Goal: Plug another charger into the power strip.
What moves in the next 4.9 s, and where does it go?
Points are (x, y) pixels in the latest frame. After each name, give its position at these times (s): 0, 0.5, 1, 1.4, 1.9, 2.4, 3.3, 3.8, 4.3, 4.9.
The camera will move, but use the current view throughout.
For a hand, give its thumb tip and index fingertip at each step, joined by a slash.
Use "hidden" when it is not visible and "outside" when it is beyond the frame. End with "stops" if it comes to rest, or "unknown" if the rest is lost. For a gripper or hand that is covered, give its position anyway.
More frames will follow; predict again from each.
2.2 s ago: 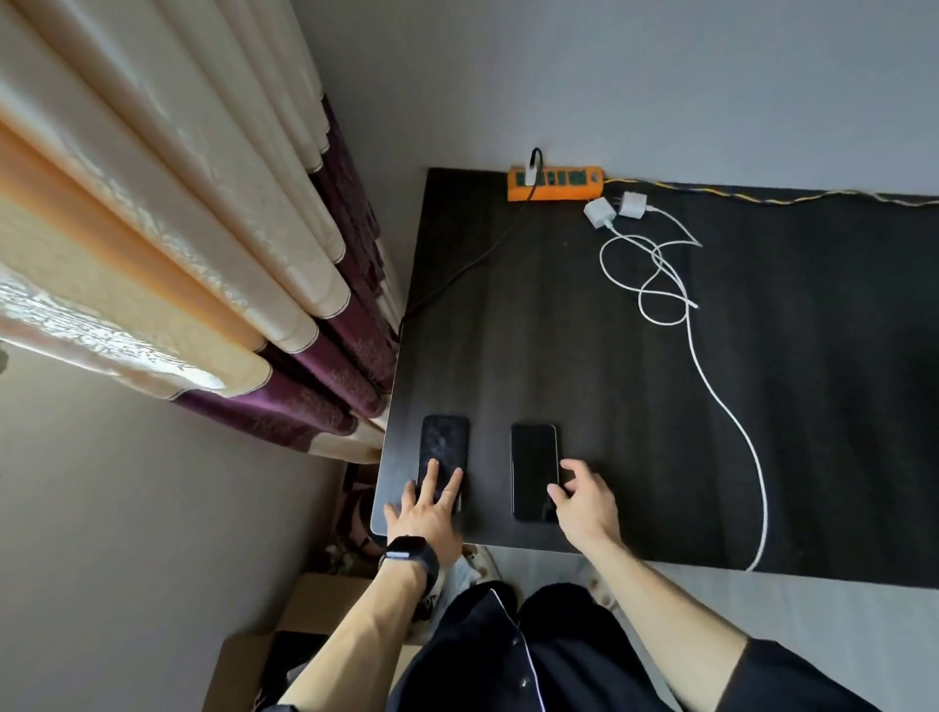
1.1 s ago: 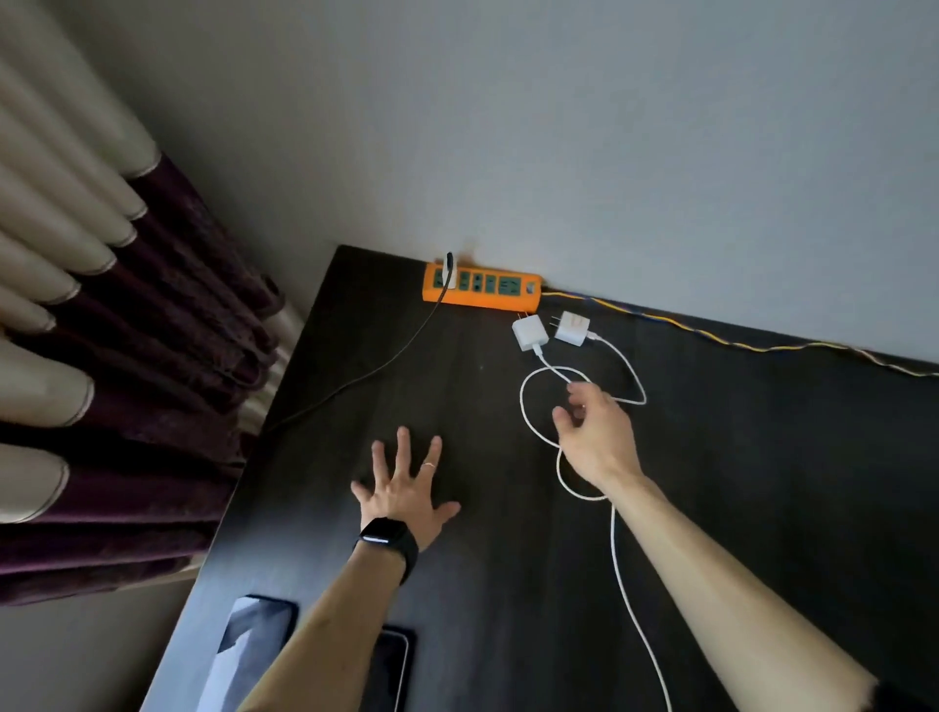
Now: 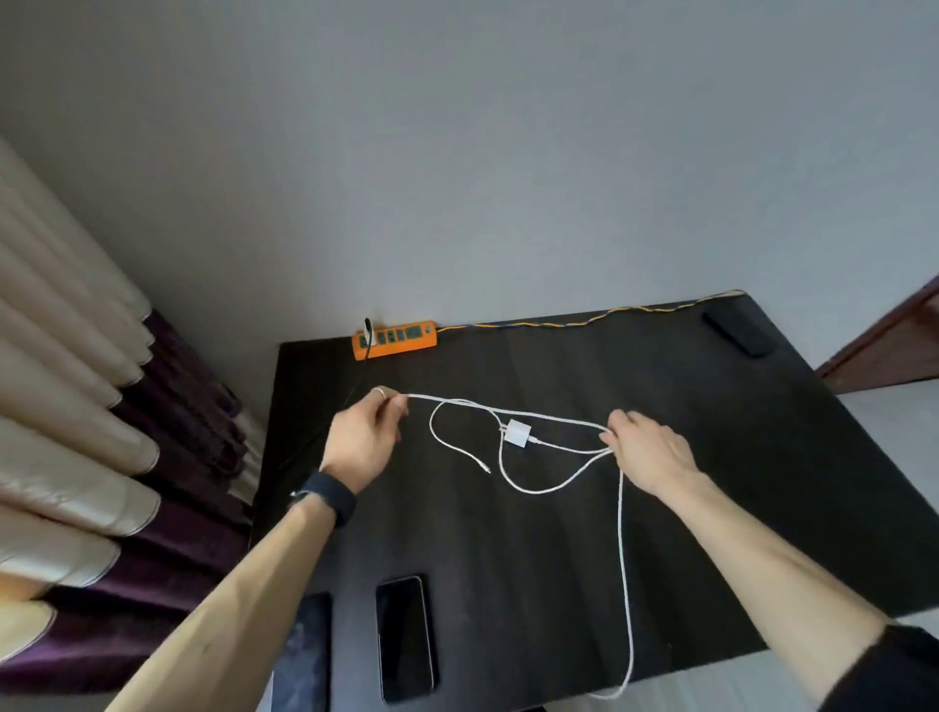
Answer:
white charger with long cable: (565, 421) (565, 325) (606, 384) (595, 331) (599, 345) (643, 405) (459, 461) (414, 512) (434, 511) (403, 466)
white charger with short cable: (514, 482) (637, 444) (637, 444) (637, 444) (637, 444) (637, 444) (621, 435) (440, 379) stops
left hand: (399, 397)/(404, 415) (347, 350)/(367, 367) (623, 317)/(609, 303) (506, 338)/(505, 365) (536, 334)/(515, 322) (617, 325)/(611, 348) (375, 378)/(370, 372) (373, 403)/(385, 388) (408, 396)/(412, 401) (380, 405)/(363, 400)
right hand: (604, 427)/(617, 429) (725, 311)/(734, 322) (629, 309)/(624, 315) (703, 326)/(715, 362) (711, 236)/(703, 248) (612, 363)/(619, 362) (513, 456)/(526, 486) (449, 438)/(446, 420) (423, 394)/(427, 401) (416, 346)/(415, 340)

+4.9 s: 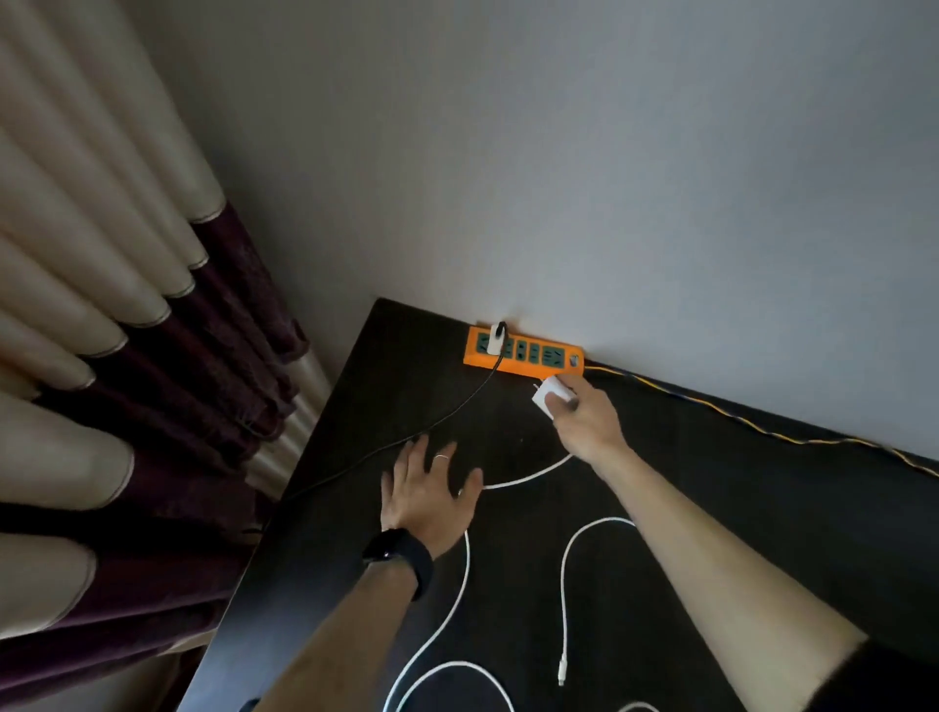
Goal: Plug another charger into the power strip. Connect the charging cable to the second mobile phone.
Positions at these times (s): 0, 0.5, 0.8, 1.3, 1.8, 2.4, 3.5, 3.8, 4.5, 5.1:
white charger with long cable: (468, 543) (479, 524) (480, 534) (484, 541) (473, 694) outside hidden hidden hidden hidden
left hand: (475, 467)/(452, 437) (471, 477)/(462, 433) (471, 477)/(461, 432) (471, 478)/(459, 435) (440, 586)/(427, 541) outside outside outside outside outside
right hand: (554, 393)/(554, 379) (542, 329)/(539, 340) (526, 326)/(536, 329) (507, 324)/(513, 337) outside outside outside outside outside outside

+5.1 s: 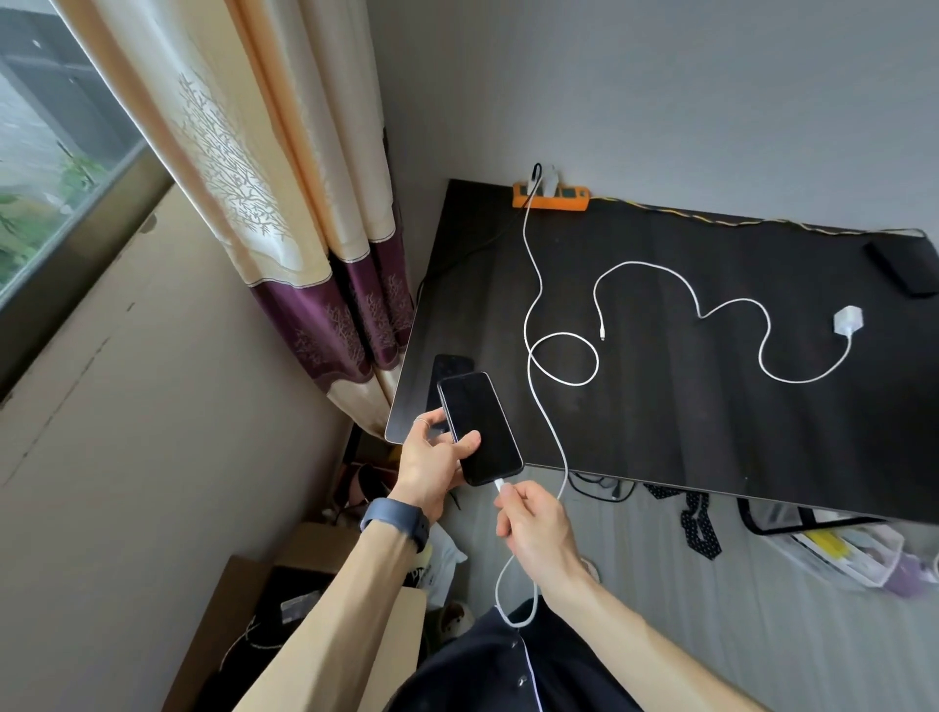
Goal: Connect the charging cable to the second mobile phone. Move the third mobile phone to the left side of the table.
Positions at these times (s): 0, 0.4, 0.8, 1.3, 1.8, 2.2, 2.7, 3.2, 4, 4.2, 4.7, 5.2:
black phone with silver edge: (480, 427) (491, 440) (502, 413) (507, 390) (495, 401) stops
white charger with long cable: (530, 370) (535, 334) (550, 323) (550, 323) (550, 323) (551, 340) (543, 372) (530, 417) (536, 386) stops
left hand: (477, 439)/(457, 415) (484, 449)/(480, 421) (469, 423)/(459, 388) (450, 427)/(459, 390) (443, 429)/(458, 390) (496, 437)/(507, 399) (499, 431)/(509, 397) (479, 436)/(508, 400) (481, 443)/(504, 403) (483, 434)/(507, 394) (508, 434)/(521, 402) (733, 403)/(730, 367)
right hand: (505, 487)/(495, 510) (495, 464)/(493, 478) (509, 420)/(523, 428) (515, 395)/(525, 406) (504, 405)/(521, 407) (541, 410)/(576, 381) (523, 453)/(539, 449) (570, 580)/(568, 583) (531, 451)/(537, 417) (546, 449)/(561, 419) (589, 443)/(592, 412) (833, 441)/(829, 415)

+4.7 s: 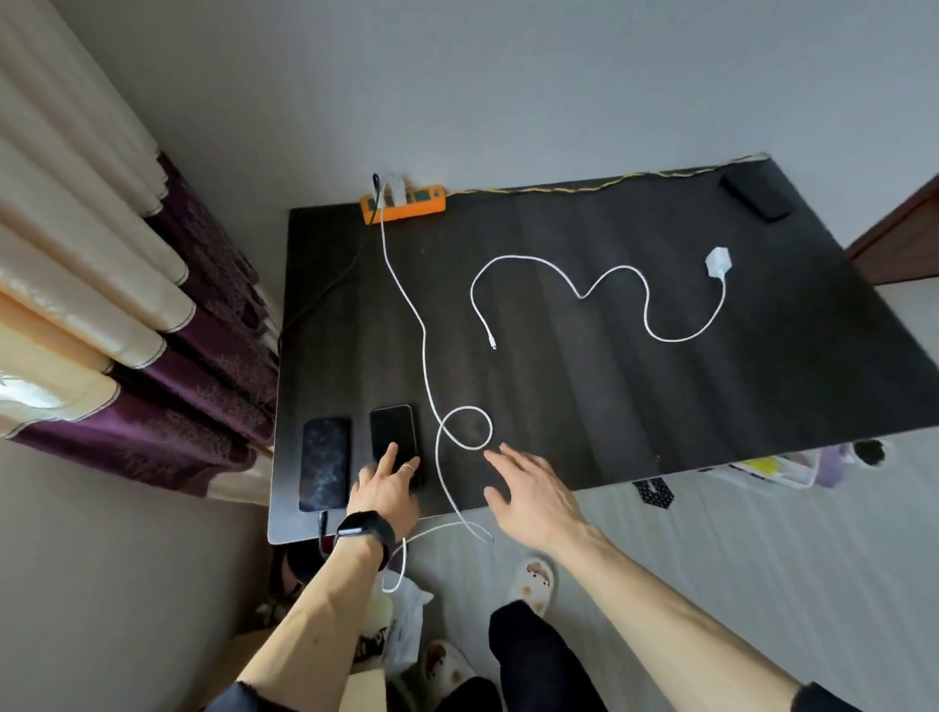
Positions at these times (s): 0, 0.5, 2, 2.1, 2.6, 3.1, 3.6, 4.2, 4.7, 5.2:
large black phone: (754, 194) (754, 194) (754, 194) (752, 191) (779, 260) (821, 266) (776, 344) (659, 418) (530, 444) (492, 441)
left hand: (406, 494)/(416, 450) (623, 402)/(614, 360) (796, 231)/(786, 199) (797, 228)/(776, 199) (804, 261)/(824, 237) (889, 208)/(838, 239) (774, 302)/(744, 312) (689, 436)/(673, 447) (451, 460)/(429, 415) (429, 470)/(413, 424)
right hand: (489, 485)/(489, 445) (724, 423)/(715, 392) (830, 316)/(847, 297) (827, 317)/(842, 298) (830, 319)/(843, 302) (914, 240)/(869, 266) (855, 332)/(850, 319) (702, 411)/(694, 386) (536, 418)/(539, 400) (494, 409)/(507, 385)

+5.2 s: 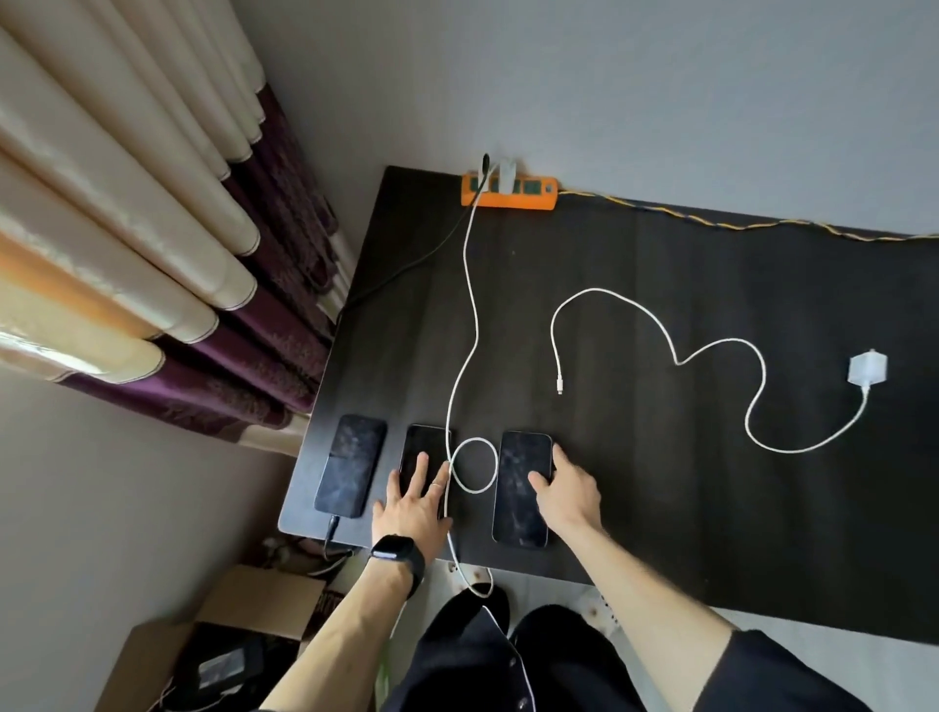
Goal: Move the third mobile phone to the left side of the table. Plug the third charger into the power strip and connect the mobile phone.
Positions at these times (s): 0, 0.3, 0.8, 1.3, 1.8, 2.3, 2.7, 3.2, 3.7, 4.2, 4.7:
white charger with short cable: (678, 363) (678, 363) (678, 363) (710, 345) (682, 348) (790, 403) (776, 351) (688, 299) (651, 323) (634, 294) (636, 278)
left hand: (448, 515)/(445, 459) (452, 511)/(445, 456) (497, 459)/(483, 406) (741, 378)/(750, 326) (728, 390)/(718, 363) outside/(865, 340) (903, 345)/(865, 306) (675, 295)/(648, 267) (469, 295)/(444, 264) stops
right hand: (535, 469)/(558, 443) (524, 492)/(556, 449) (615, 502)/(623, 475) (867, 411)/(874, 415) (869, 371)/(876, 379) (916, 388)/(916, 351) (915, 356)/(860, 355) (699, 280)/(688, 269) (580, 212)/(588, 199) (538, 177)/(543, 178) (527, 180)/(534, 178)

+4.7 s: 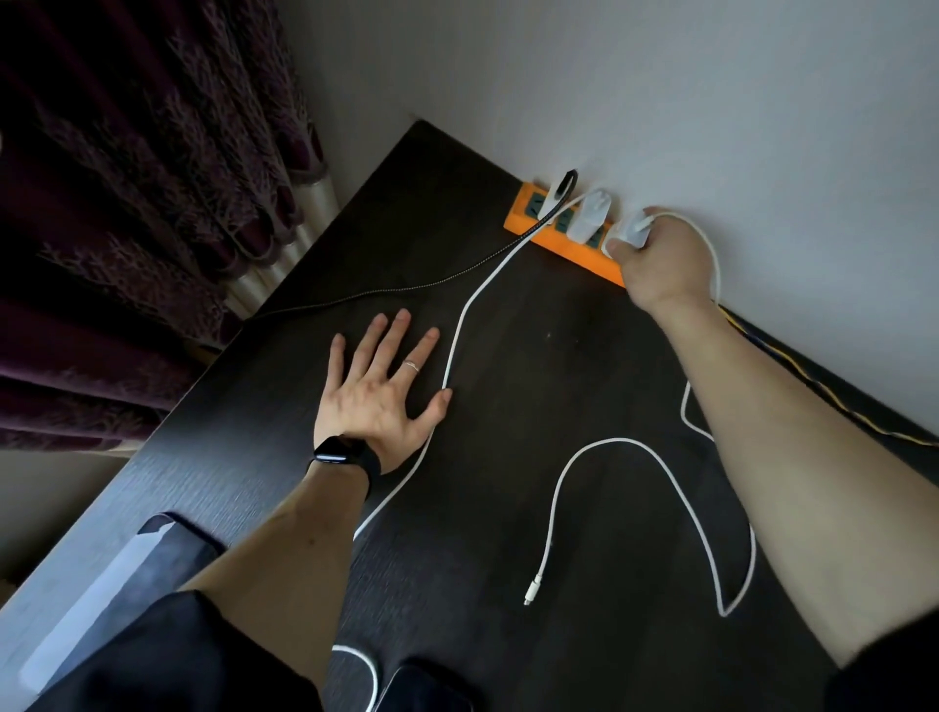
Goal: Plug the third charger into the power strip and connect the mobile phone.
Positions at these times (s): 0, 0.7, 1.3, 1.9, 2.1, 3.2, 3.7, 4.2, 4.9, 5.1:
white charger with short cable: (697, 429) (673, 420) (783, 553) outside outside outside outside outside outside outside
large black phone: (425, 689) (425, 689) (425, 689) (425, 689) (425, 689) (395, 665) outside outside outside outside
left hand: (445, 385)/(427, 323) (444, 387)/(426, 327) (447, 403)/(417, 360) outside outside outside outside outside outside outside
right hand: (614, 238)/(624, 238) (598, 252)/(626, 230) (541, 587)/(569, 573) outside outside outside outside outside outside outside

